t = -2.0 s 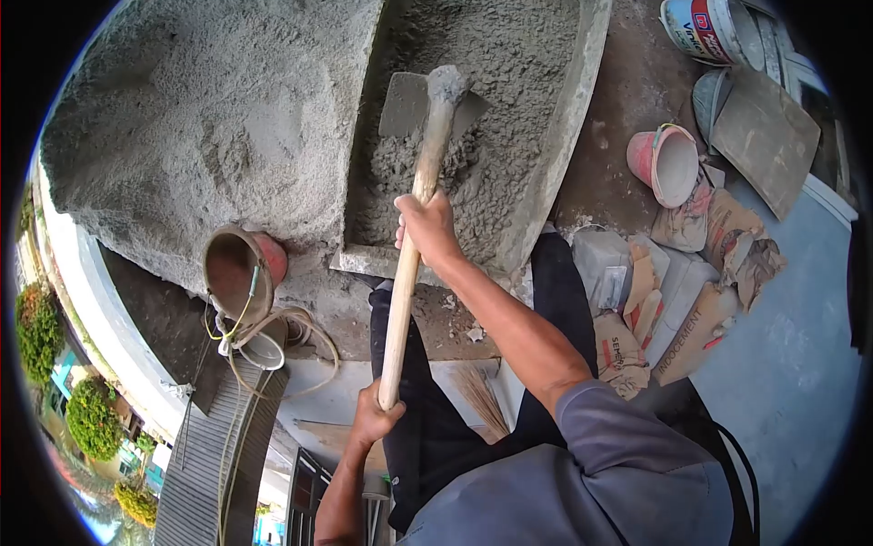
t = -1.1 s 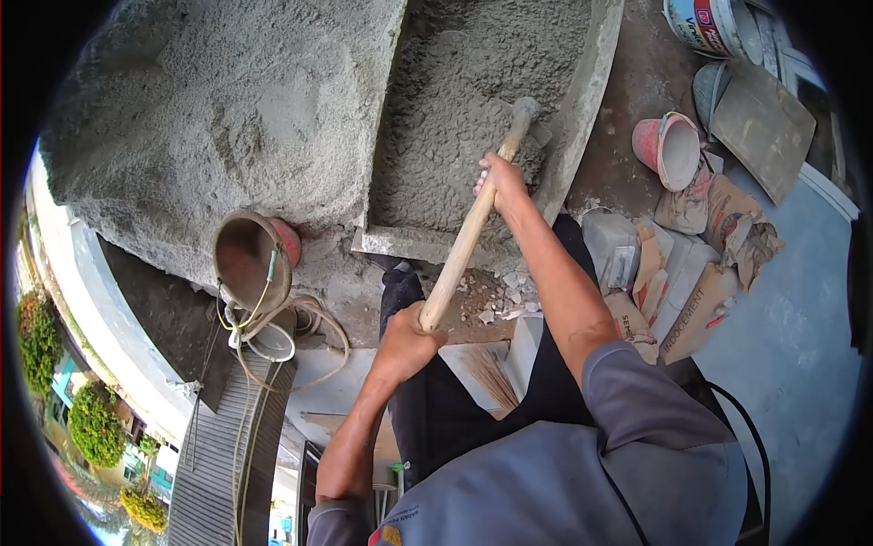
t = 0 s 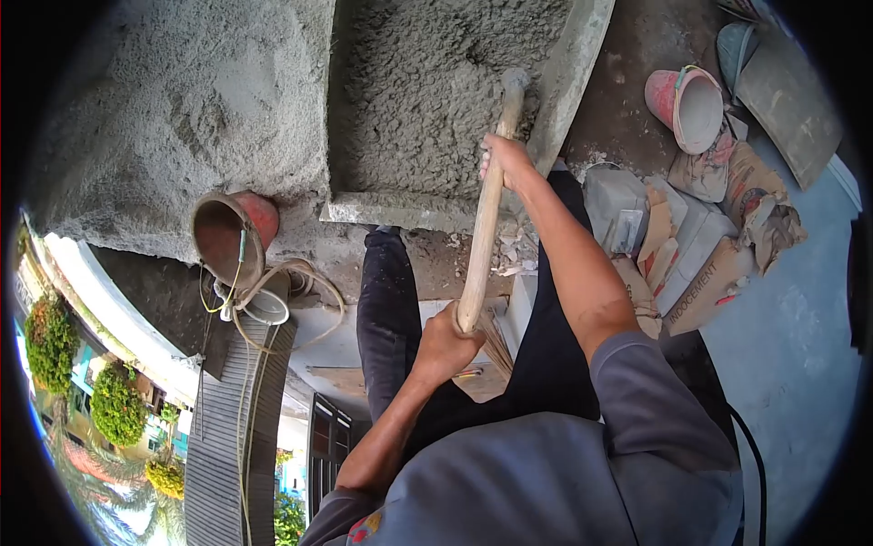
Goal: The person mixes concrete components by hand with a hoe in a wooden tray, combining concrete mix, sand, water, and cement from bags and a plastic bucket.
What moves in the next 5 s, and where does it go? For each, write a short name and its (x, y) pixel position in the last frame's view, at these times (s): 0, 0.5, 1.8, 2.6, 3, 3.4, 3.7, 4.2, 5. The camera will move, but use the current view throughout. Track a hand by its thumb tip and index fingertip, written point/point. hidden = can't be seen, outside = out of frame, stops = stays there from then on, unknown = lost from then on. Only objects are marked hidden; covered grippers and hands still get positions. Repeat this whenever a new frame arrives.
hoe with wooden handle: (496, 161) (399, 186) (471, 181) (532, 65) (479, 165) (441, 187) (431, 148) (545, 45) (458, 82)
left hand: (480, 327)/(470, 311) (284, 410)/(285, 391) (410, 376)/(392, 357) (529, 255)/(521, 238) (474, 333)/(465, 325) (346, 401)/(338, 380) (343, 376)/(340, 359) (532, 220)/(526, 207) (361, 346)/(356, 330)
right hand: (482, 139)/(483, 147) (386, 151)/(390, 158) (459, 152)/(460, 156) (509, 28)/(518, 38) (463, 156)/(467, 161) (432, 158)/(433, 166) (404, 119)/(414, 130) (524, 28)/(528, 35) (426, 59)/(429, 74)

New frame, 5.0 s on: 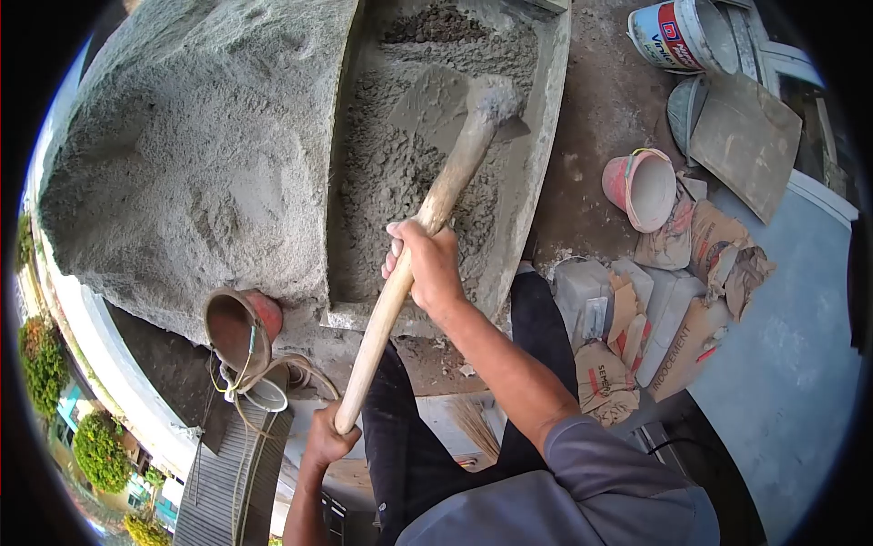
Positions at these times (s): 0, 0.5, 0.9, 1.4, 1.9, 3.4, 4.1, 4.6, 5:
hoe with wooden handle: (421, 232) (498, 164) (441, 254) (431, 349) (497, 325) (522, 259) (704, 47) outside outside
left hand: (356, 428)/(352, 416) (480, 312)/(474, 300) (401, 406)/(397, 397) (410, 461)/(394, 445) (470, 418)/(459, 420) (554, 339)/(543, 344) (778, 163)/(773, 173) unknown
right hand: (395, 225)/(398, 236) (486, 141)/(486, 147) (415, 267)/(419, 275) (560, 320)/(557, 315) (681, 330)/(674, 328) (761, 185)/(756, 189) outside outside (515, 25)/(522, 26)

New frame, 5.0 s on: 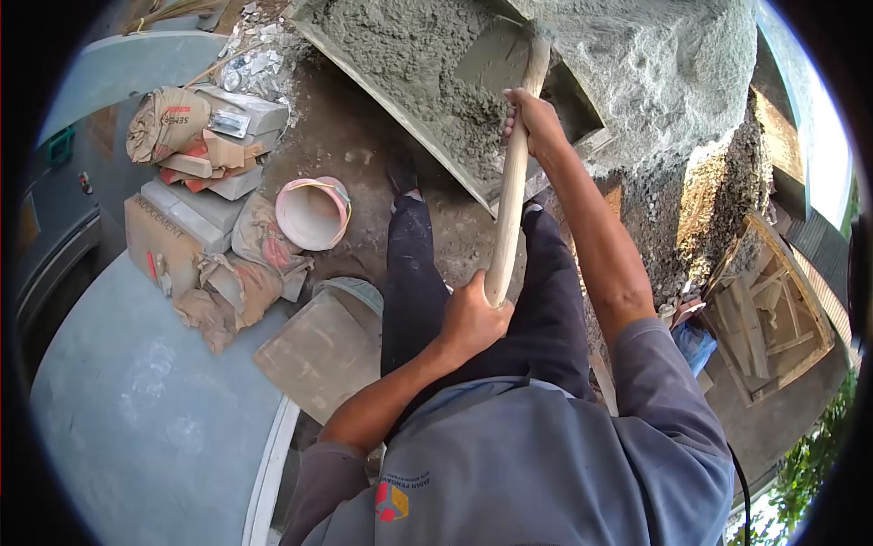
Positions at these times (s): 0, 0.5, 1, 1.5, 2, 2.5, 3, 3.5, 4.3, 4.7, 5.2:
hoe with wooden handle: (520, 134) (518, 150) (448, 125) (512, 126) (482, 149) (461, 95) (548, 143) (480, 138) (496, 132) (529, 63) (552, 118)
left hand: (501, 299)/(490, 283) (516, 273)/(507, 266) (398, 268)/(393, 256) (544, 235)/(538, 228) (474, 234)/(470, 235) (481, 250)/(475, 233) (580, 249)/(575, 245) (468, 254)/(456, 247) (543, 252)/(538, 250) (609, 155)/(604, 153) (620, 214)/(614, 215)
right hand: (511, 91)/(508, 100) (508, 136)/(509, 142) (448, 111)/(445, 116) (497, 111)/(503, 123) (477, 141)/(478, 146) (444, 73)/(450, 77) (536, 132)/(541, 141) (484, 129)/(484, 134) (481, 124)/(489, 127) (501, 51)/(515, 57) (538, 115)/(544, 121)

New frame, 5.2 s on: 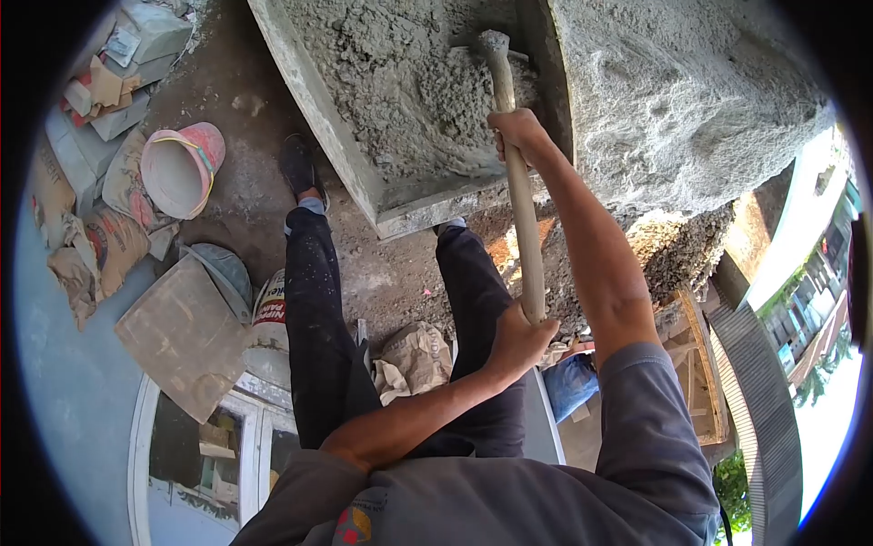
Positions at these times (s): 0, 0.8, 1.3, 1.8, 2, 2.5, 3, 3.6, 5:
hoe with wooden handle: (511, 139) (322, 131) (375, 108) (432, 168) (450, 171) (398, 52) (372, 120) (445, 173) (406, 159)
left hand: (549, 320)/(540, 316) (235, 376)/(232, 344) (461, 310)/(449, 307) (522, 350)/(502, 340) (512, 452)/(487, 414) (372, 297)/(371, 270) (459, 292)/(449, 291) (533, 420)/(516, 386) (498, 306)/(488, 312)
right hand: (492, 122)/(496, 135) (320, 95)/(321, 104) (358, 89)/(370, 99) (415, 151)/(423, 156) (444, 129)/(439, 139) outside/(352, 13) (360, 106)/(372, 113) (432, 136)/(439, 146) (395, 147)/(402, 155)

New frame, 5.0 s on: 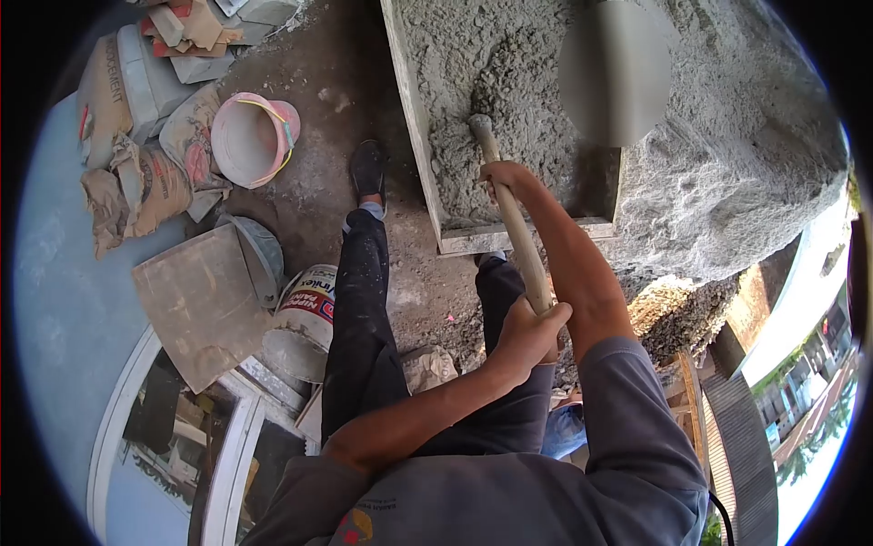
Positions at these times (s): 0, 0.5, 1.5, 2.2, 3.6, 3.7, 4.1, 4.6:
hoe with wooden handle: (501, 187) (551, 210) (550, 133) (557, 207) (510, 170) (524, 174) (585, 200) (600, 44)
left hand: (567, 309)/(557, 314) (490, 448)/(480, 406) (597, 281)/(588, 276) (481, 450)/(471, 405) (577, 318)/(561, 313) (592, 352)/(571, 336) (526, 378)/(521, 363) (640, 208)/(635, 192)
right hand: (479, 176)/(482, 184) (542, 179)/(536, 186) (526, 121)/(533, 130) (543, 180)/(540, 188) (487, 157)/(493, 164) (502, 158)/(504, 167) (571, 170)/(577, 176) (562, 14)/(570, 21)

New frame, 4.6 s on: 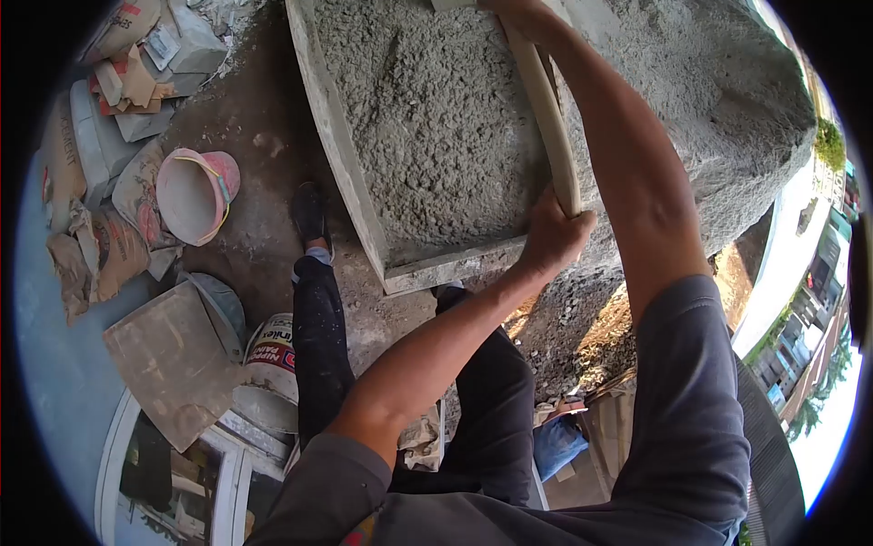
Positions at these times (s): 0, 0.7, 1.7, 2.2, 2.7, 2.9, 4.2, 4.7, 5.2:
hoe with wooden handle: (520, 38) (530, 210) outside (447, 172) outside (386, 51) (467, 185) (489, 209) (497, 277)
left hand: (588, 218)/(580, 200) (552, 379)/(526, 364) (400, 147)/(389, 137) (486, 376)/(470, 357) (394, 127)/(382, 111) (427, 215)/(417, 206) (407, 396)/(403, 375) (442, 346)/(429, 332) (334, 353)/(315, 324)
right hand: (478, 16)/(489, 22) (509, 186)/(512, 193) outside (430, 157)/(437, 171) outside (370, 36)/(378, 49) (455, 158)/(464, 167) (518, 264)/(517, 269) (578, 402)/(569, 401)

